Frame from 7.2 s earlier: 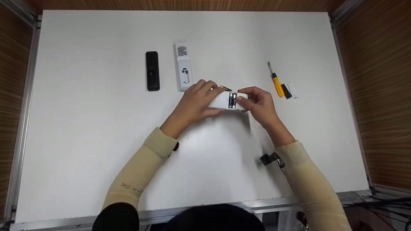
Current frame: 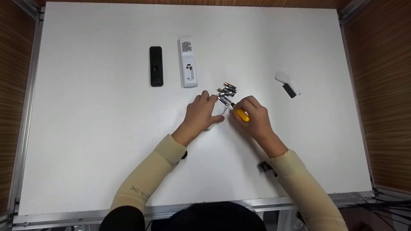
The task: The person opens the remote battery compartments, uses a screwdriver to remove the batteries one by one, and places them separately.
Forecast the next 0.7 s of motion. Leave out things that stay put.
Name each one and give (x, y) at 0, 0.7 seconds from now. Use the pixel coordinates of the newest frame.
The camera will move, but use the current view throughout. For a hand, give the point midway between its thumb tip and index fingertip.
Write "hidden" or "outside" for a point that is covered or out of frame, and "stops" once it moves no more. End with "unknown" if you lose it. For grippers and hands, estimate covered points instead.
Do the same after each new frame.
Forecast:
black and silver battery: (226, 99) (219, 81)

